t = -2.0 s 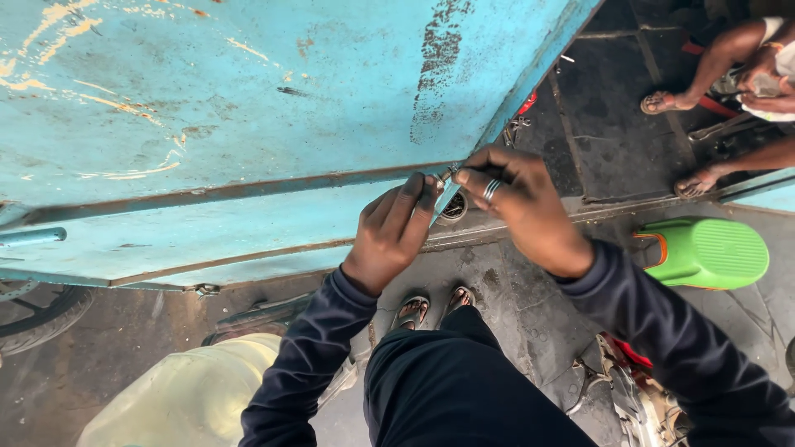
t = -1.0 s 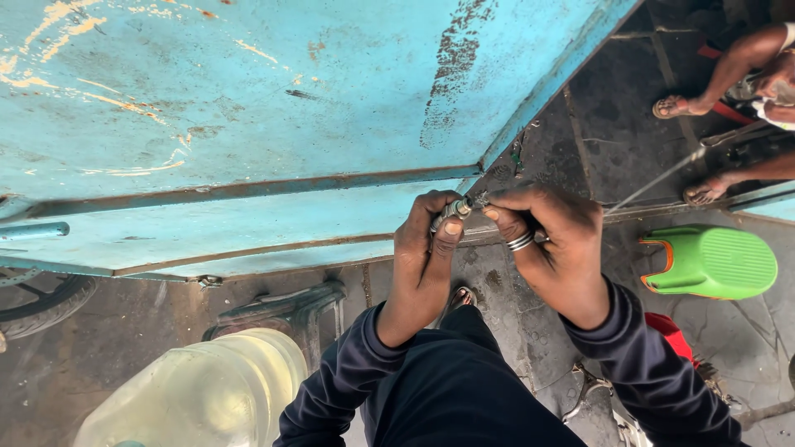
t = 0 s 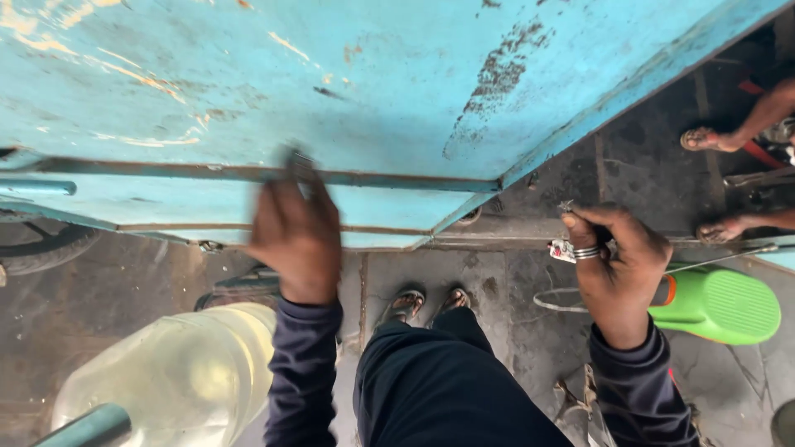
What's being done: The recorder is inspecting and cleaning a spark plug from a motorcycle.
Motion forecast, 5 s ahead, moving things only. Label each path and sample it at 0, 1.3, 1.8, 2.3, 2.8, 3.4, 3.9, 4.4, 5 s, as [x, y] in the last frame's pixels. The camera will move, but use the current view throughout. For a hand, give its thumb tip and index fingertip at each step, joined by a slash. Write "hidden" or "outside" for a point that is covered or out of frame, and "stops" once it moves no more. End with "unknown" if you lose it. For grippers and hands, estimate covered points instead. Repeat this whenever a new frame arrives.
spark plug: [298, 164] [445, 257] [456, 259] [447, 252] [459, 253] [460, 253] [488, 249] [557, 267] [663, 282]
thin steel cable with frayed end: [566, 207] [469, 249] [476, 252] [477, 260] [478, 260] [488, 261] [502, 252] [559, 270] [664, 283]
left hand: [328, 176]/[316, 164] [418, 242]/[460, 265] [443, 265]/[451, 262] [419, 240]/[461, 259] [439, 256]/[471, 248] [461, 262]/[467, 238] [471, 257]/[486, 232] [524, 278]/[550, 264] [649, 294]/[654, 274]
right hand: [566, 216]/[577, 214] [480, 257]/[484, 246] [509, 254]/[490, 245] [507, 267]/[496, 254] [510, 271]/[498, 251] [523, 268]/[511, 254] [534, 269]/[519, 246] [591, 292]/[579, 272] [686, 298]/[685, 278]

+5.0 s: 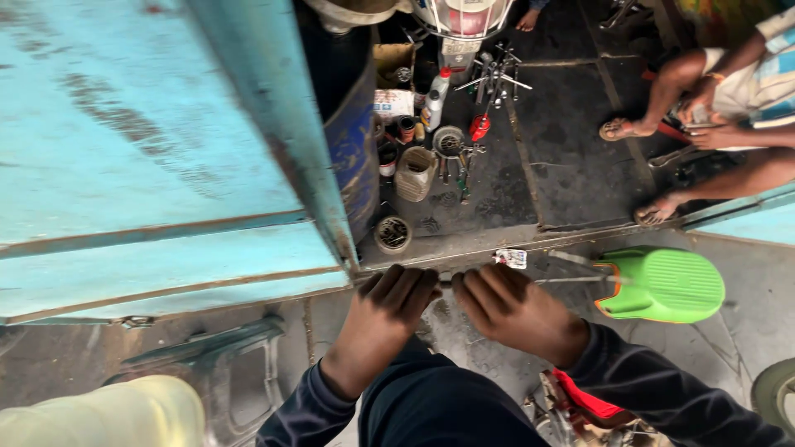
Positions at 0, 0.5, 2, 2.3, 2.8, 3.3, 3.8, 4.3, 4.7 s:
spark plug: [441, 284] [499, 206] [541, 134] [524, 99] [596, 24] outside [619, 35] [567, 104] [565, 122]
thin steel cable with frayed end: [452, 284] [503, 219] [570, 111] [578, 80] outside outside [635, 30] [585, 95] [584, 103]
left hand: [431, 299]/[430, 277] [485, 227]/[497, 210] [540, 141]/[534, 135] [531, 105]/[525, 98] [601, 29]/[594, 15] outside [617, 40]/[612, 31] [569, 109]/[560, 101] [564, 120]/[557, 121]
right hand: [478, 296]/[466, 276] [513, 226]/[508, 218] [587, 117]/[578, 107] [589, 88]/[589, 80] outside outside [644, 38]/[646, 20] [595, 99]/[596, 90] [599, 106]/[596, 97]

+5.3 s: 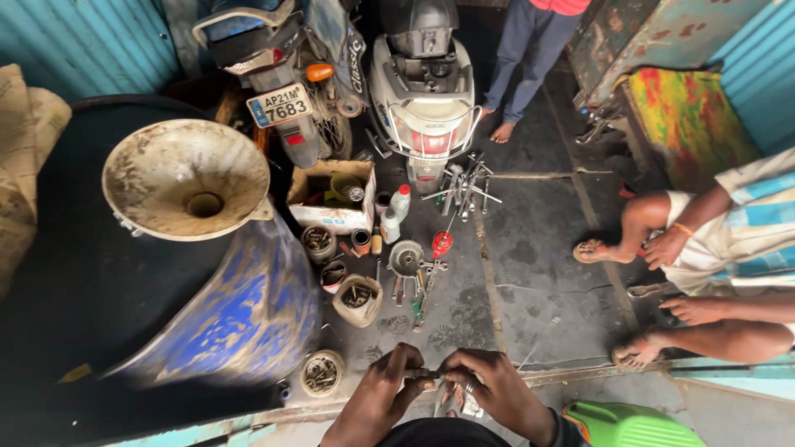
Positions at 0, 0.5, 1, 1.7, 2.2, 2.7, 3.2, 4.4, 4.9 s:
spark plug: [422, 376] [348, 358] [372, 354] [402, 349] [424, 326] [471, 288] [462, 289] [425, 379] [427, 398]
thin steel cable with frayed end: [441, 376] [431, 384] [454, 405] [446, 365] [467, 340] [488, 283] [485, 285] [444, 375] [440, 387]
left hand: [429, 384]/[416, 363] [342, 373]/[340, 348] [270, 387]/[276, 362] [406, 356]/[407, 342] [423, 327]/[426, 319] [457, 285]/[468, 283] [470, 300]/[465, 279] [423, 387]/[427, 368] [426, 410]/[432, 390]
right hand: [450, 377]/[448, 372] [437, 392]/[434, 389] [464, 408]/[463, 402] [454, 368]/[451, 368] [473, 344]/[472, 345] [493, 289]/[493, 288] [491, 293]/[493, 287] [454, 385]/[448, 376] [464, 391]/[453, 386]

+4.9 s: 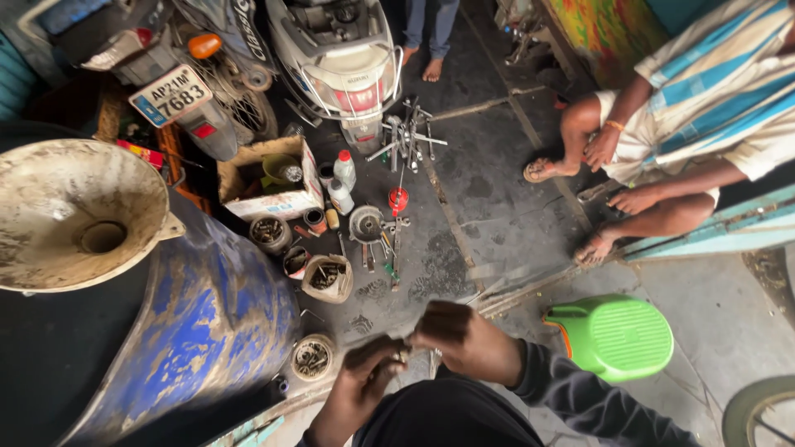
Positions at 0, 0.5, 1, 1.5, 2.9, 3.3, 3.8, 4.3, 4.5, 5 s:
spark plug: [400, 356] [406, 311] [324, 300] [407, 285] [421, 310] [420, 313] [425, 304] [437, 304] [437, 312] [439, 322]
thin steel cable with frayed end: [409, 344] [418, 311] [482, 258] [443, 270] [447, 295] [442, 293] [452, 295] [451, 294] [453, 300] [451, 302]
left hand: [402, 367]/[403, 348] [394, 315]/[395, 297] [332, 305]/[328, 290] [409, 294]/[411, 278] [440, 315]/[424, 290] [432, 312]/[416, 293] [436, 309]/[426, 286] [442, 318]/[429, 287] [448, 328]/[432, 295] [449, 338]/[430, 300]
right hand: [433, 340]/[421, 339] [426, 318]/[427, 324] [500, 260]/[490, 263] [450, 274]/[447, 266] [449, 304]/[454, 293] [454, 298]/[452, 293] [459, 289]/[453, 268] [454, 288]/[452, 278] [455, 299]/[453, 285] [463, 298]/[456, 289]

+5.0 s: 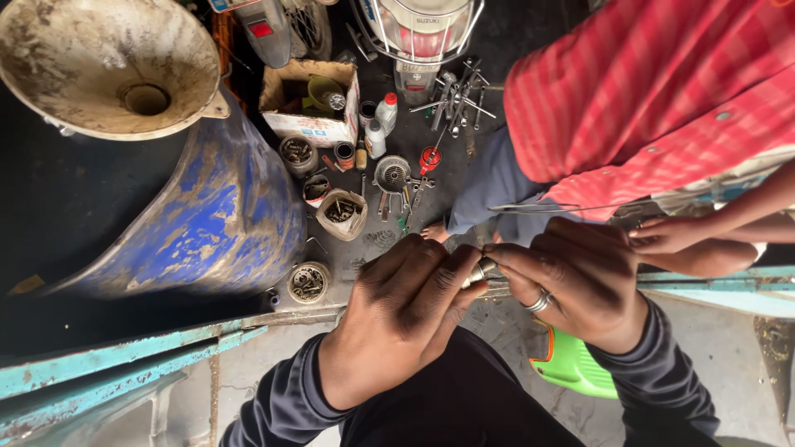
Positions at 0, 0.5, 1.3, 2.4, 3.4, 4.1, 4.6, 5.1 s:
spark plug: [477, 271] [450, 286] [361, 343] [246, 400] [194, 407] [201, 358] [186, 377] [162, 417]
thin steel cable with frayed end: [492, 256] [473, 265] [386, 327] [263, 403] [235, 390] [226, 339] [224, 368] [201, 412]
left hand: [480, 290]/[478, 245] [468, 306]/[449, 268] [378, 355]/[355, 319] [262, 414]/[245, 383] [222, 416]/[177, 393] [222, 371]/[175, 352] [210, 379]/[168, 374] [177, 415]/[149, 394]
right hand: [505, 256]/[503, 245] [481, 273]/[484, 256] [384, 313]/[376, 302] [274, 408]/[276, 395] [244, 389]/[252, 376] [243, 335]/[235, 337] [234, 368]/[245, 351] [208, 410]/[212, 391]

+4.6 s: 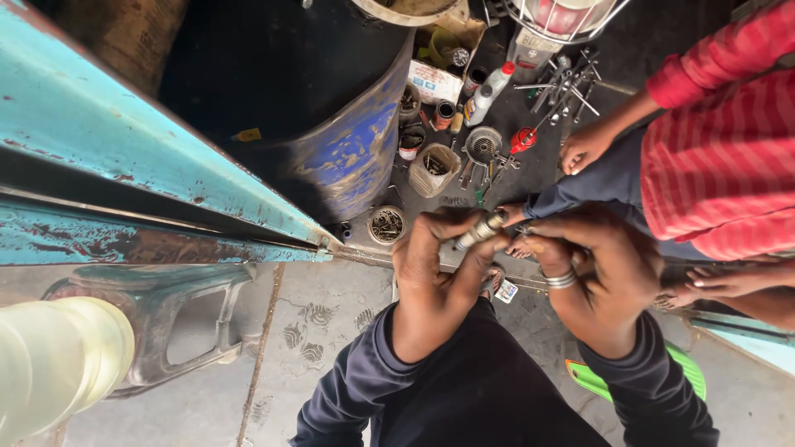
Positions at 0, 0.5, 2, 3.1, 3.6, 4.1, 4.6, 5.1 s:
spark plug: [482, 230] [498, 248] [501, 248] [456, 193] [496, 230] [500, 237] stops
thin steel cable with frayed end: [520, 230] [529, 255] [529, 261] [521, 258] [522, 238] [518, 247] [515, 248] [509, 238]
left hand: [498, 238]/[471, 221] [502, 252]/[503, 223] [499, 266]/[510, 232] [444, 197]/[464, 169] [492, 238]/[505, 213] [498, 242]/[506, 214] [487, 246]/[499, 218] [466, 258]/[495, 221]
right hand: [538, 230]/[550, 218] [540, 254]/[548, 238] [538, 265]/[551, 248] [526, 267]/[528, 253] [531, 241]/[541, 229] [528, 250]/[543, 235] [526, 252]/[533, 237] [526, 242]/[524, 232]

